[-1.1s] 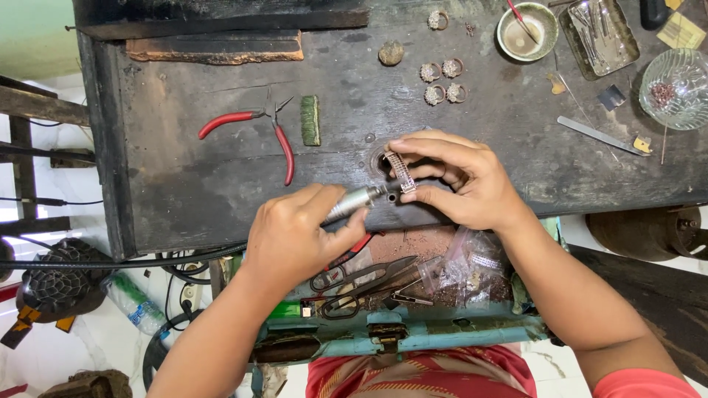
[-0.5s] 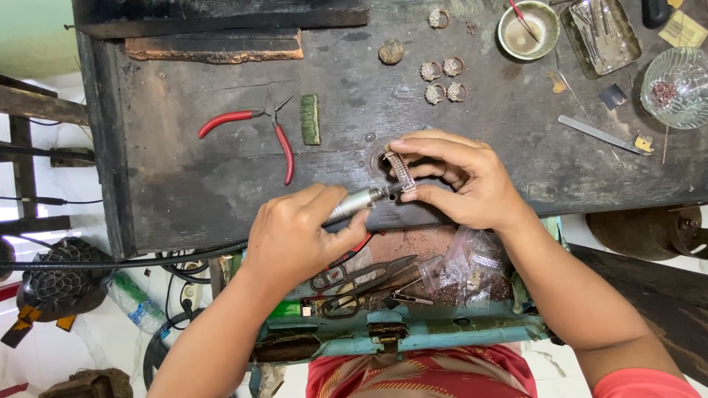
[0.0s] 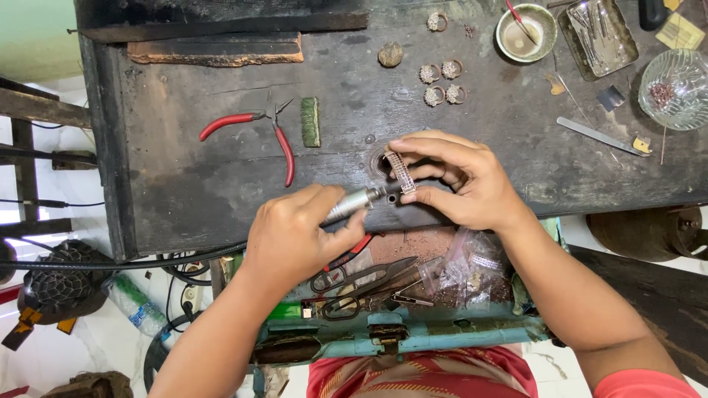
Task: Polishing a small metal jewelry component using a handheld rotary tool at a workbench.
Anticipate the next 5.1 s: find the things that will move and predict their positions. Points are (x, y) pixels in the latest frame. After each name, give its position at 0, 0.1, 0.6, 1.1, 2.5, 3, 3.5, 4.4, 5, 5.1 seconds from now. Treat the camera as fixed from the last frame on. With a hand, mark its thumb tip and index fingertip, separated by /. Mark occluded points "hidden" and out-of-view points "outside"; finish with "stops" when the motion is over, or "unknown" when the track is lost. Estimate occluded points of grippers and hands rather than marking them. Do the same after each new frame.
silver rotary tool handpiece: (350, 202) (351, 202) (346, 196) (344, 193) (346, 193) (343, 190) (341, 189) (346, 197) (330, 179) (333, 179)
left hand: (362, 214)/(343, 201) (363, 214)/(343, 201) (360, 207)/(340, 198) (360, 206)/(341, 195) (360, 206)/(339, 199) (355, 203)/(334, 196) (353, 199)/(331, 194) (363, 212)/(340, 205) (342, 190)/(324, 187) (346, 191)/(328, 185)
right hand: (403, 195)/(398, 145) (403, 196)/(399, 146) (402, 200)/(398, 146) (401, 203)/(398, 150) (402, 208)/(401, 154) (402, 209)/(400, 156) (401, 215)/(400, 159) (404, 202)/(401, 149) (409, 192)/(404, 137) (409, 188)/(407, 143)

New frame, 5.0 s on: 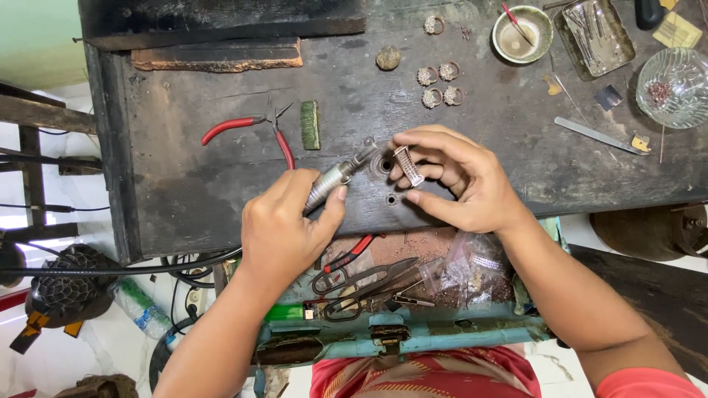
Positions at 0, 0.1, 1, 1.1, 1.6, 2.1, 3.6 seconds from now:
silver rotary tool handpiece: (330, 181) (333, 182) (352, 198) (349, 195) (354, 201) (354, 199) (355, 205)
curved studded metal jewelry piece: (408, 166) (411, 168) (415, 181) (410, 170) (423, 169) (422, 168) (416, 170)
left hand: (342, 193)/(324, 190) (346, 193)/(328, 187) (364, 207)/(345, 198) (361, 205)/(343, 196) (365, 211)/(346, 195) (367, 214)/(346, 199) (367, 214)/(343, 207)
right hand: (408, 193)/(402, 140) (408, 190)/(405, 146) (407, 177)/(408, 159) (408, 176)/(408, 154) (403, 176)/(405, 155) (398, 174)/(403, 170) (402, 177)/(410, 179)

